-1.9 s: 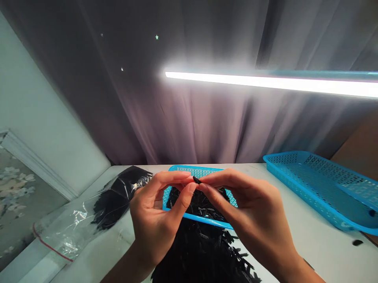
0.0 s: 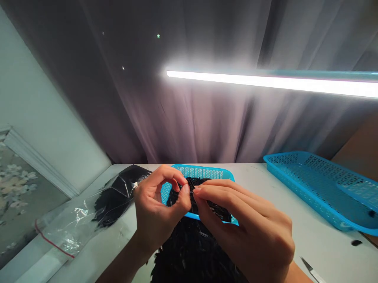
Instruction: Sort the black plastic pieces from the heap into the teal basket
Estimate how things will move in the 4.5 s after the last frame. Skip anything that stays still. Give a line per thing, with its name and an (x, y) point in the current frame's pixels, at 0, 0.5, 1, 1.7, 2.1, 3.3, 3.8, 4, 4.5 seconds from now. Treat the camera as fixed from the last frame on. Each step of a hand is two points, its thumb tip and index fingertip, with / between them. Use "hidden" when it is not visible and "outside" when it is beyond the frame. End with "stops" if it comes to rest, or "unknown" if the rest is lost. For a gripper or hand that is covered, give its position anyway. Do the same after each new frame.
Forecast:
small black plastic piece: (191, 186) (195, 182) (195, 179) (195, 180) (195, 182) (196, 184) (196, 182) (196, 183) (193, 186)
left hand: (184, 184)/(185, 188) (187, 183)/(190, 185) (189, 180)/(195, 183) (191, 182)/(195, 184) (194, 182)/(197, 189) (188, 184)/(191, 188) (190, 184)/(192, 187) (190, 183)/(191, 185) (189, 188)/(189, 192)
right hand: (202, 193)/(194, 204) (201, 188)/(199, 191) (202, 188)/(200, 189) (197, 188)/(193, 188) (192, 193)/(197, 191) (202, 187)/(197, 188) (203, 186)/(200, 190) (202, 188)/(200, 191) (198, 190)/(195, 194)

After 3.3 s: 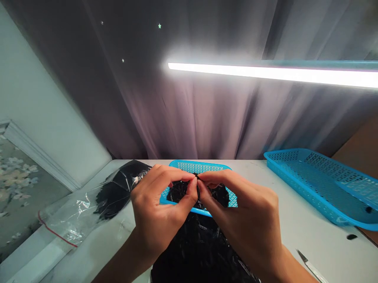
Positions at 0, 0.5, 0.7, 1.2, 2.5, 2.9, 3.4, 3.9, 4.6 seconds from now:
left hand: (189, 177)/(192, 181) (191, 178)/(193, 180) (191, 176)/(191, 179) (189, 181)/(189, 185) (192, 177)/(193, 180) (191, 177)/(192, 182) (190, 177)/(192, 181) (188, 180)/(190, 183) (194, 186)/(194, 191)
right hand: (203, 180)/(198, 181) (204, 180)/(201, 183) (203, 181)/(200, 184) (199, 183)/(195, 187) (192, 185)/(198, 180) (198, 183)/(198, 183) (197, 181)/(197, 182) (197, 183)/(195, 185) (199, 180)/(199, 181)

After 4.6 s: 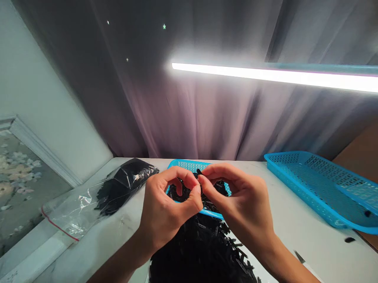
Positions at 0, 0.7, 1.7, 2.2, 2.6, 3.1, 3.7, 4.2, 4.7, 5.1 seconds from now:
small black plastic piece: (199, 173) (198, 176) (197, 177) (198, 175) (202, 171) (208, 168) hidden hidden hidden hidden
left hand: (195, 185)/(195, 189) (192, 176)/(194, 180) (194, 181)/(195, 184) (198, 187)/(199, 191) (191, 177)/(192, 181) (197, 177)/(191, 185) (183, 264)/(186, 236) (183, 227)/(185, 222) (193, 232)/(192, 223) (192, 225)/(194, 218)
right hand: (200, 179)/(200, 180) (199, 181)/(199, 183) (200, 182)/(198, 182) (200, 179)/(200, 181) (198, 178)/(204, 177) (210, 172)/(208, 170) (195, 279)/(186, 246) (197, 242)/(192, 233) (192, 236)/(190, 222) (198, 229)/(198, 221)

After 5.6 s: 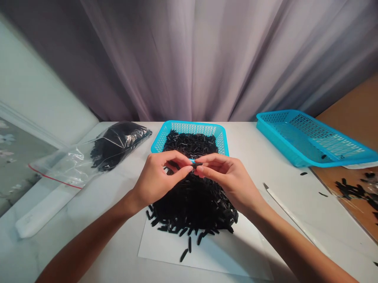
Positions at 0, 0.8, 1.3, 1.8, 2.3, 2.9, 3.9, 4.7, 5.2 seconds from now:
small black plastic piece: (195, 166) (196, 166) (197, 166) (197, 166) (212, 139) hidden hidden hidden hidden
right hand: (196, 169)/(196, 163) (198, 170)/(199, 167) (201, 171)/(203, 167) (201, 170)/(202, 167) (212, 143)/(211, 142) (197, 164)/(197, 157) (197, 171)/(198, 163) (200, 167)/(197, 168) (200, 168)/(198, 167)

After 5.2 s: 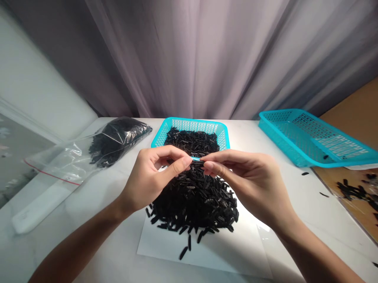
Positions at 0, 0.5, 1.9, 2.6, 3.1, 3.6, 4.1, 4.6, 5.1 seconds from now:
left hand: (191, 157)/(191, 167) (190, 156)/(190, 169) (195, 163)/(196, 159) (193, 164)/(192, 163) (186, 159)/(195, 153) (194, 168)/(198, 154) (185, 166)/(199, 149) (184, 162)/(194, 140) (189, 160)/(190, 160)
right hand: (203, 166)/(201, 165) (201, 165)/(200, 168) (202, 165)/(206, 155) (201, 168)/(203, 155) unknown

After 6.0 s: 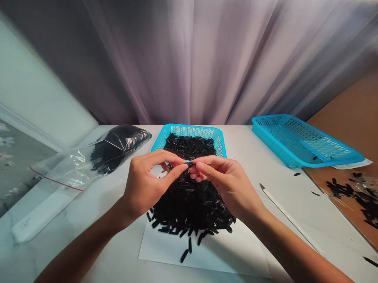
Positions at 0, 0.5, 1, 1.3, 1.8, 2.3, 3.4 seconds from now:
small black plastic piece: (191, 164) (195, 157) hidden hidden hidden hidden hidden
left hand: (184, 164)/(185, 165) (186, 163)/(186, 158) (191, 168)/(194, 161) (189, 166)/(190, 163) (188, 167)/(190, 168) (186, 164)/(188, 166) (188, 164)/(187, 165)
right hand: (195, 162)/(191, 164) (201, 153)/(199, 155) (196, 160)/(186, 149) (195, 163)/(185, 148) (194, 165)/(193, 168) stops

